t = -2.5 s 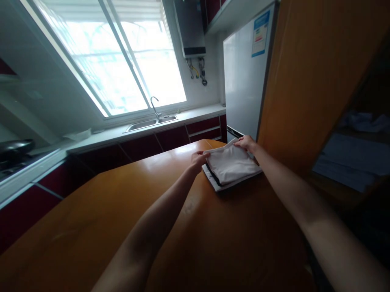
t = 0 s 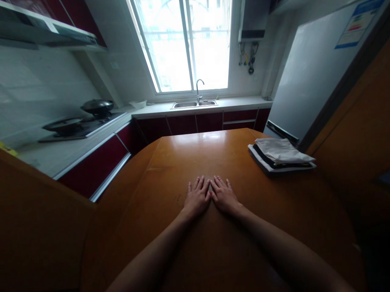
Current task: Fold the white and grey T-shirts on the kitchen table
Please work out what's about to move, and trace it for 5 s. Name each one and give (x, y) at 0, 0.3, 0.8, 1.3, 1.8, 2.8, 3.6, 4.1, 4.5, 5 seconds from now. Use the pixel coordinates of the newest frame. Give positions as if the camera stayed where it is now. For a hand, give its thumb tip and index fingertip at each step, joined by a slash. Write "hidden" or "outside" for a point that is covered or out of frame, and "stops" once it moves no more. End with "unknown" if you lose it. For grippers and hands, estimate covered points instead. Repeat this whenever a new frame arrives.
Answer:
white T-shirt: (282, 151) (282, 151) (280, 148) (249, 160) (194, 169) (140, 182) (147, 189) stops
black T-shirt with yellow print: (277, 165) (277, 165) (277, 165) (277, 165) (277, 165) (284, 155) (264, 216) (209, 197) (176, 185) (145, 174)
left hand: (210, 192)/(210, 181) (209, 192)/(210, 181) (209, 192)/(209, 181) (207, 185)/(205, 169) (166, 134)/(165, 138) (124, 226)/(132, 213) (245, 215)/(244, 200) unknown
right hand: (211, 192)/(210, 181) (211, 193)/(210, 182) (274, 155)/(277, 153) (218, 179)/(221, 183) (219, 199)/(215, 194) (271, 157)/(271, 158) (254, 177)/(251, 179) (255, 184)/(252, 186) (254, 186)/(251, 187) (275, 159)/(278, 156)

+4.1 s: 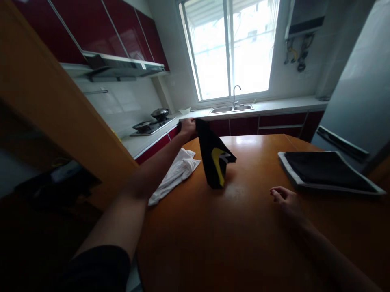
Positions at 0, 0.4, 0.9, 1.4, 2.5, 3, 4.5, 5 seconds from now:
black T-shirt with yellow print: (214, 183) (195, 171) (177, 160) (161, 177) stops
plain black T-shirt: (324, 170) (324, 170) (325, 167) (263, 184) (173, 126) (176, 164) stops
white T-shirt: (308, 185) (308, 185) (308, 185) (308, 185) (308, 185) (320, 168) (244, 209) (211, 183)
right hand: (272, 191)/(271, 192) (273, 192)/(271, 194) (310, 170)/(317, 168) (247, 211)/(246, 207) (257, 200)/(256, 202) (304, 172)/(303, 170) (241, 218)/(238, 221) (266, 196)/(263, 201)

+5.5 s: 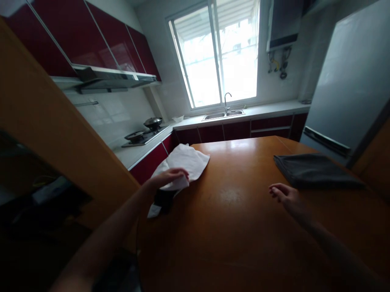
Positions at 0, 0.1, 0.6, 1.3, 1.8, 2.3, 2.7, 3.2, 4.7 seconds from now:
white T-shirt: (184, 165) (159, 188) stops
grey T-shirt with black lettering: (314, 171) (314, 171) (307, 173) (222, 156) (184, 175) (179, 170) stops
left hand: (184, 173)/(187, 176) (184, 198)/(188, 196) (193, 186)/(194, 181) (200, 121)/(201, 119) (180, 188)/(179, 184) (189, 187)/(187, 178) (201, 187)/(198, 176) (230, 207)/(231, 195) (227, 210)/(230, 198)
right hand: (274, 188)/(270, 189) (288, 179)/(285, 177) (295, 173)/(295, 178) (257, 197)/(255, 203) (251, 205)/(249, 206) (250, 210)/(248, 208) (251, 201)/(248, 198) (241, 206)/(243, 193) (242, 209)/(244, 197)

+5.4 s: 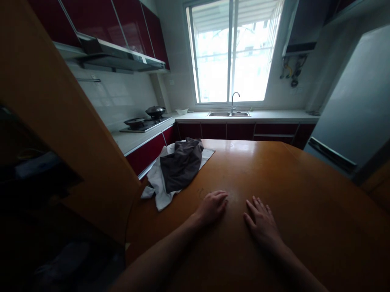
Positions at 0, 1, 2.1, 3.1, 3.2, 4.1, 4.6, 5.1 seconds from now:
grey T-shirt with black lettering: (182, 164) (183, 160) (208, 168) (249, 177) (251, 177) (263, 174) (270, 181) (282, 210)
left hand: (224, 202)/(228, 195) (196, 158)/(196, 150) (195, 175)/(199, 168) (213, 186)/(216, 179) (212, 185)/(216, 178) (229, 168)/(230, 164) (223, 173)/(225, 174) (208, 233)/(211, 236)
right hand: (246, 214)/(248, 202) (247, 211)/(247, 201) (235, 191)/(230, 182) (249, 199)/(246, 189) (256, 199)/(251, 194) (275, 184)/(273, 177) (327, 231)/(304, 218) outside/(338, 278)

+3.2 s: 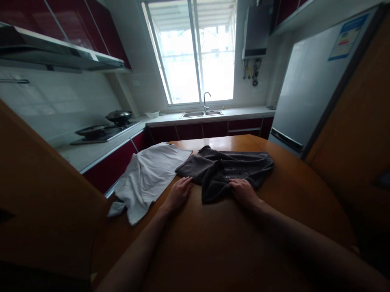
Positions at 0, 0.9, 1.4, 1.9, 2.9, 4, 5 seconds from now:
grey T-shirt with black lettering: (224, 170) (234, 165) (238, 170) (248, 192) (243, 192) (245, 211) (238, 205)
left hand: (189, 186)/(193, 178) (205, 166)/(206, 161) (199, 171)/(201, 172) (188, 233)/(191, 235) (161, 197)/(158, 191) (198, 198)/(199, 197) (203, 152)/(199, 154)
right hand: (231, 189)/(226, 186) (245, 173)/(243, 167) (283, 201)/(267, 195) (308, 242)/(292, 235) (342, 194)/(342, 194) (295, 214)/(290, 211) unknown

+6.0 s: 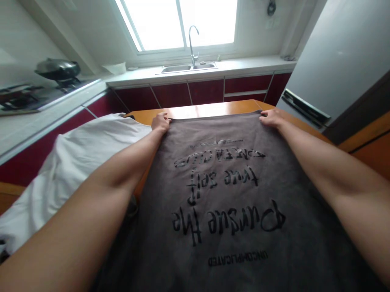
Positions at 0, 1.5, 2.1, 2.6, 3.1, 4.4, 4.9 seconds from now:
white T-shirt: (76, 158) (67, 186) (44, 184) (34, 167) stops
grey T-shirt with black lettering: (222, 203) (225, 216) (225, 216) (225, 216) (225, 216) (225, 216) (229, 239)
left hand: (171, 120)/(168, 114) (28, 154)/(17, 148) (26, 225)/(41, 217) outside (113, 229)/(123, 202) outside outside
right hand: (258, 118)/(260, 115) (245, 119)/(248, 118) (248, 150)/(248, 142) (305, 178)/(298, 170) (343, 202)/(343, 188) outside outside

